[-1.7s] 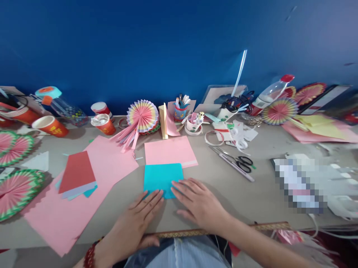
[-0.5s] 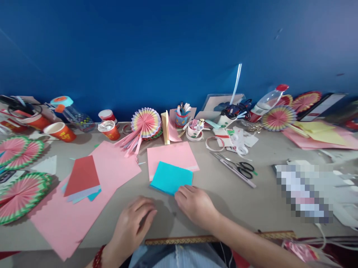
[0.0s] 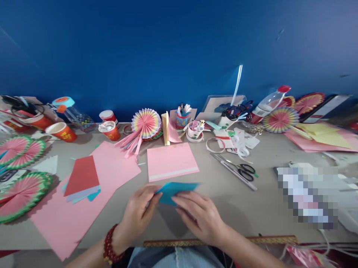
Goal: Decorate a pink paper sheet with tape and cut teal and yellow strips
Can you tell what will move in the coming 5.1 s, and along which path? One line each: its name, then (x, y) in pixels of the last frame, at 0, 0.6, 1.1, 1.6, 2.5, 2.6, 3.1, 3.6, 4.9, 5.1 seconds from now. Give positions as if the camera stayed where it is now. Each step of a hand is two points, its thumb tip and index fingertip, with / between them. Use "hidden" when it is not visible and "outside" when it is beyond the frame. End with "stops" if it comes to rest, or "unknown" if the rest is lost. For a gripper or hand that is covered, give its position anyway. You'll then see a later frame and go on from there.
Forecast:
teal paper sheet: (176, 193) (177, 183) (173, 190) stops
left hand: (159, 193)/(164, 192) (160, 173)/(167, 166) (154, 206)/(163, 199) (159, 201)/(160, 203) stops
right hand: (181, 209)/(171, 200) (198, 177)/(186, 172) (194, 207)/(187, 204) (185, 203)/(185, 204) (180, 197)/(182, 200) (181, 197)/(182, 200) (181, 198)/(182, 199) (185, 198)/(185, 202) stops

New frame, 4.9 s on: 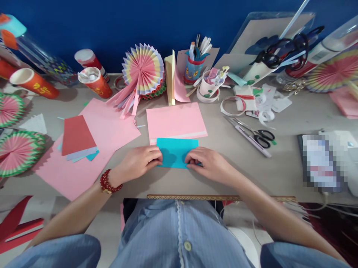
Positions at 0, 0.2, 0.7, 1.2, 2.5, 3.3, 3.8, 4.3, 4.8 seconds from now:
right hand: (189, 163)/(187, 165) (189, 164)/(187, 165) (189, 164)/(187, 165) (195, 163)/(194, 167) (199, 166)/(189, 166) (199, 172)/(186, 167) (215, 179)/(197, 169) (204, 178)/(196, 165) (211, 172)/(203, 162)

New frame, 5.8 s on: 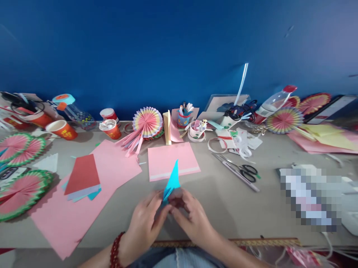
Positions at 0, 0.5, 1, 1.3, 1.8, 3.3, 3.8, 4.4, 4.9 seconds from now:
teal paper sheet: (172, 182) (176, 190) (177, 192) (176, 192) (175, 189) stops
left hand: (167, 206)/(171, 199) (165, 192)/(170, 189) (160, 207)/(169, 201) (162, 209)/(172, 203) (163, 197)/(163, 201) (160, 198)/(168, 202) (164, 200)/(163, 201) (167, 201)/(161, 202) (166, 201)/(160, 202)
right hand: (174, 209)/(170, 203) (191, 190)/(183, 189) (198, 207)/(191, 203) (193, 206)/(187, 205) (184, 198)/(185, 200) (184, 195)/(185, 199) (193, 195)/(191, 200) (199, 195)/(197, 198) (200, 195)/(196, 198)

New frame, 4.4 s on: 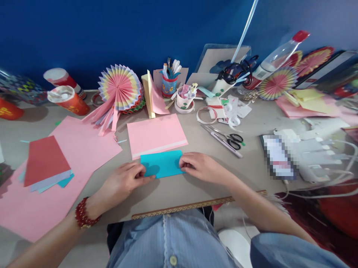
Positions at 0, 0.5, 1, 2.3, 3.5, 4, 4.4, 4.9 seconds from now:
left hand: (151, 178)/(146, 179) (151, 178)/(145, 179) (147, 179)/(154, 177) (154, 220)/(162, 178) (139, 210)/(144, 180) (133, 197)/(139, 194) (154, 196)/(157, 180) (143, 172)/(151, 168)
right hand: (185, 167)/(183, 170) (186, 167)/(183, 170) (185, 167)/(179, 171) (165, 194)/(159, 172) (190, 180)/(184, 167) (171, 178)/(169, 176) (167, 179)/(162, 180) (176, 177)/(171, 173)

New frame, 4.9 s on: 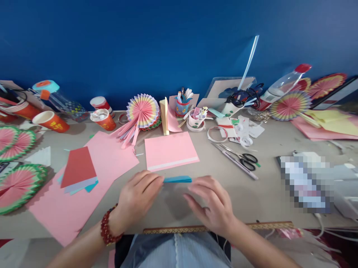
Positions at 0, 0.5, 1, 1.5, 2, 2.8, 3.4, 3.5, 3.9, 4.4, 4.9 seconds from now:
left hand: (158, 185)/(166, 181) (155, 186)/(165, 181) (159, 193)/(160, 195) (160, 185)/(157, 189) stops
right hand: (189, 192)/(184, 187) (195, 187)/(184, 184) (188, 192)/(185, 192) (183, 186)/(187, 190) stops

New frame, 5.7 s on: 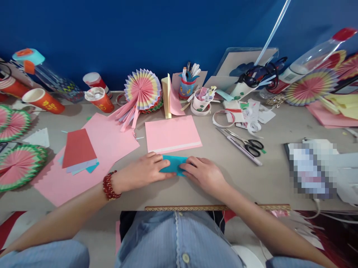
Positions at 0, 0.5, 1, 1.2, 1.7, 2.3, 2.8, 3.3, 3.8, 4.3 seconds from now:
teal paper sheet: (173, 165) (170, 165) (174, 164) (174, 165) (174, 166) (173, 166) (173, 166) (175, 171) (181, 187) (185, 179)
pale lilac craft knife: (242, 148) (242, 148) (242, 148) (242, 148) (242, 148) (242, 148) (242, 148) (239, 140) (220, 151) (211, 155)
left hand: (162, 173)/(176, 174) (143, 178)/(157, 174) (170, 203)/(178, 173) (171, 210)/(179, 173) (170, 211)/(179, 173) (166, 210)/(173, 172) (154, 200)/(158, 173) (156, 179)/(161, 173) (165, 168)/(175, 162) (180, 174)/(178, 165)
right hand: (184, 171)/(182, 168) (186, 170)/(183, 169) (186, 171)/(182, 168) (193, 170)/(184, 169) (201, 180)/(189, 177) (196, 189)/(188, 171) (219, 178)/(210, 166) (239, 142)/(237, 142) (223, 153)/(217, 149) (214, 158)/(208, 153)

